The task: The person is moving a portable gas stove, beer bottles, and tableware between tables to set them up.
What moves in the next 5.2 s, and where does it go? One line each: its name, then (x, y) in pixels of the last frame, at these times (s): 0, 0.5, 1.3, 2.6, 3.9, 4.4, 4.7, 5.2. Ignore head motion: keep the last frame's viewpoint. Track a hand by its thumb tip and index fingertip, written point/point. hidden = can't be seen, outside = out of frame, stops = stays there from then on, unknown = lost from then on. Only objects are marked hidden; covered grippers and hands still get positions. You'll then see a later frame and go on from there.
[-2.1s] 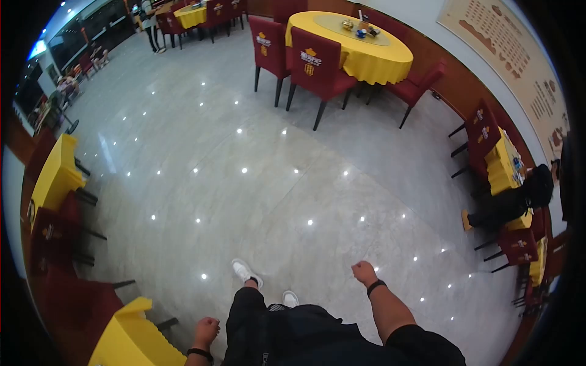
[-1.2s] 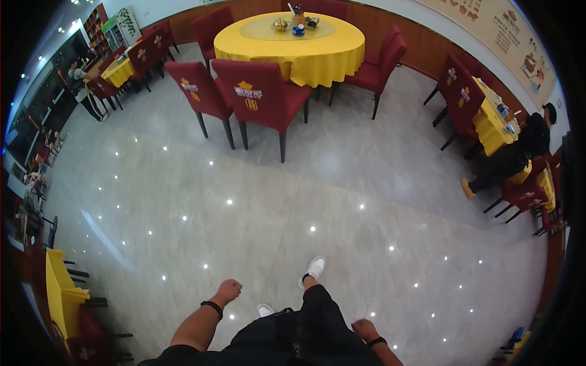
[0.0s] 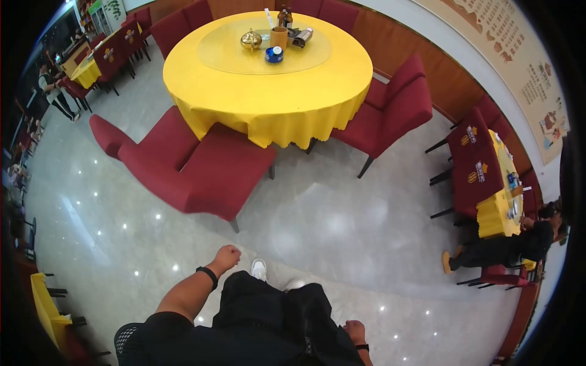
portable gas stove with canister: (299, 37) (299, 37) (299, 37) hidden (284, 56) (304, 61) (319, 66) (293, 83)
bamboo utensil holder: (278, 38) (278, 38) (278, 38) (278, 38) (282, 28) (290, 42) (290, 68) (317, 94)
left hand: (239, 254)/(239, 258) (264, 227)/(261, 233) (272, 128)/(272, 132) unknown
right hand: (347, 321)/(345, 324) (377, 229)/(376, 231) (367, 147)/(368, 152) unknown

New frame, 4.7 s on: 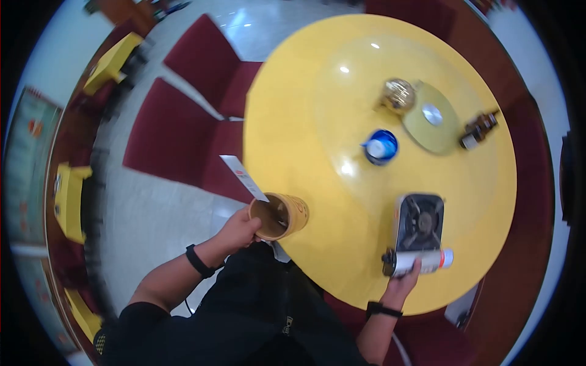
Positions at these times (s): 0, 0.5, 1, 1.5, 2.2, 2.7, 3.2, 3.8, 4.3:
portable gas stove with canister: (419, 233) (326, 232) (200, 264) (135, 254) (116, 227) (93, 216) (78, 198) (74, 186) (64, 184)
bamboo utensil holder: (278, 216) (223, 263) (184, 311) (158, 292) (131, 262) (104, 253) (92, 240) (83, 218) (67, 210)
left hand: (259, 219)/(268, 214) (205, 277)/(213, 266) (176, 325)/(180, 318) (149, 305)/(153, 301) (123, 273)/(126, 269) (95, 260)/(97, 256) (83, 244)/(85, 243) (76, 223)/(77, 221) (61, 213)/(62, 212)
right hand: (420, 258)/(416, 251) (345, 268)/(339, 251) (218, 278)/(221, 268) (150, 251)/(153, 242) (120, 224)/(123, 217) (93, 209)/(98, 210) (82, 192)/(86, 191) (75, 183)/(79, 182) (66, 180)/(69, 180)

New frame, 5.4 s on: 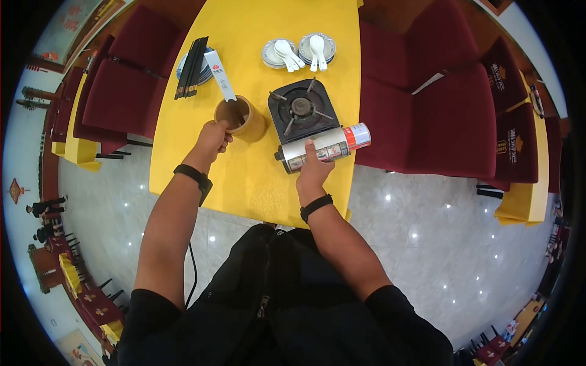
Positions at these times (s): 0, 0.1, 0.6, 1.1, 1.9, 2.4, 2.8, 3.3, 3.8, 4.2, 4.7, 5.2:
left hand: (226, 124)/(228, 131) (225, 121)/(227, 128) (222, 115)/(224, 128) (202, 186)/(204, 193) (233, 241)/(228, 235) (256, 314)/(254, 309) (283, 330)/(282, 326) outside outside outside outside outside
right hand: (310, 141)/(324, 146) (309, 140)/(325, 146) (323, 153)/(323, 156) (373, 229)/(368, 229) (267, 326)/(263, 325) (242, 342)/(241, 340) (231, 351)/(228, 347) (225, 364)/(223, 360) (216, 349)/(215, 347) outside outside outside

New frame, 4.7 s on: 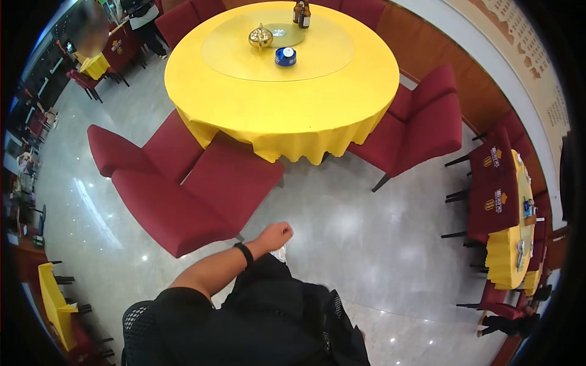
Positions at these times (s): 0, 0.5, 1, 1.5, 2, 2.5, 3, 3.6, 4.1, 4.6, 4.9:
gold metal teapot: (260, 38) (260, 38) (260, 38) (260, 38) (261, 41) (262, 48) stops
brown beer bottle: (304, 16) (304, 16) (304, 16) (304, 16) (304, 16) (304, 16) (304, 16) (303, 21) (310, 24) (309, 24) (317, 23)
left hand: (291, 234)/(289, 235) (286, 149)/(284, 150) (286, 96)/(276, 92) (260, 46)/(251, 47) (265, 46)/(263, 51) (269, 55)/(266, 57) (257, 69)/(259, 72) (256, 71)/(257, 73) (257, 72)/(257, 74) (258, 71)/(257, 73) (259, 67)/(256, 67)
right hand: (349, 324)/(349, 327) (372, 243)/(373, 245) (387, 174)/(387, 177) (390, 166)/(391, 172) (384, 151)/(387, 155) (365, 73)/(365, 75) (315, 16)/(318, 17) (299, 8)/(304, 6) (299, 3)/(304, 3) (298, 4)/(300, 7) (309, 4)/(309, 6)

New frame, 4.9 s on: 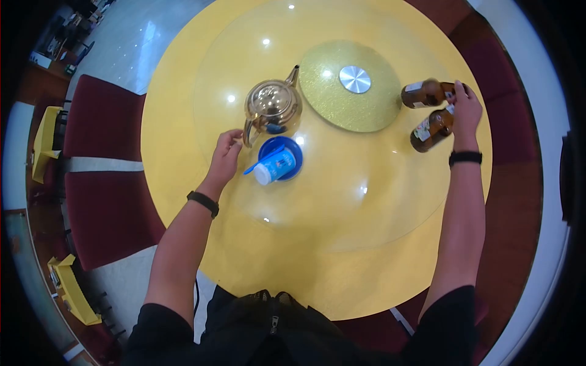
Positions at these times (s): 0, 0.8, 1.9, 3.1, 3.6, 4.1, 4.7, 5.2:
gold metal teapot: (273, 106) (272, 106) (268, 112) (245, 129) (239, 153) (234, 198) (201, 223) (168, 265)
blue ashtray with toothpick container: (279, 159) (279, 159) (292, 161) (296, 159) (295, 166) (287, 189) (250, 199) (202, 227)
brown beer bottle: (432, 129) (389, 307) (379, 310) (428, 164) (398, 95) (360, 67) (285, 82) (215, 93)
brown beer bottle: (425, 93) (393, 278) (382, 284) (416, 133) (371, 70) (328, 57) (244, 90) (171, 114)
left hand: (239, 142)/(241, 134) (269, 149)/(260, 149) (277, 149)/(271, 151) (271, 157)/(267, 164) (271, 178)/(268, 186) (269, 207)/(273, 213) (234, 220)/(240, 225) (194, 252)/(202, 254)
right hand: (457, 83)/(453, 85) (432, 300)/(435, 289) (421, 301)/(421, 289) (444, 128)/(441, 120) (393, 52)/(386, 49) (345, 37)/(336, 35) (249, 66)/(241, 64) (163, 74)/(161, 75)

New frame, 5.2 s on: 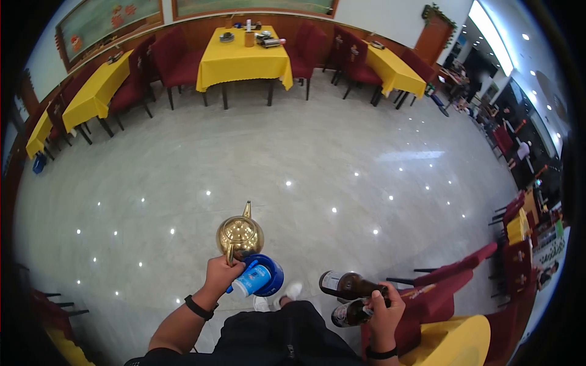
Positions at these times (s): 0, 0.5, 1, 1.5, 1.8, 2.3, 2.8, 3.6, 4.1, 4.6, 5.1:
gold metal teapot: (240, 237) (236, 226) (223, 165) (205, 111) (200, 98) (201, 70) (212, 47) (218, 49) stops
blue ashtray with toothpick container: (260, 276) (266, 255) (247, 188) (219, 129) (213, 110) (213, 78) (220, 53) (227, 54) (228, 55) stops
brown beer bottle: (352, 314) (356, 247) (313, 159) (277, 106) (264, 87) (253, 49) (241, 36) (244, 34) stops
brown beer bottle: (347, 285) (343, 225) (301, 149) (272, 102) (260, 87) (249, 52) (240, 37) stops
left hand: (244, 266)/(241, 269) (246, 248)/(243, 252) (230, 185)/(228, 190) (208, 124)/(205, 129) (203, 107)/(200, 111) (203, 76)/(201, 78) (213, 51)/(211, 53) (221, 52)/(220, 54) (222, 54)/(220, 56) stops
right hand: (375, 292)/(377, 285) (361, 222)/(361, 216) (318, 140)/(319, 138) (286, 90)/(289, 91) (269, 76)/(272, 77) (254, 44)/(256, 45) (245, 28)/(248, 30) (241, 30)/(243, 32) (240, 33)/(242, 34) (241, 34)/(245, 35) (247, 34)/(249, 34)

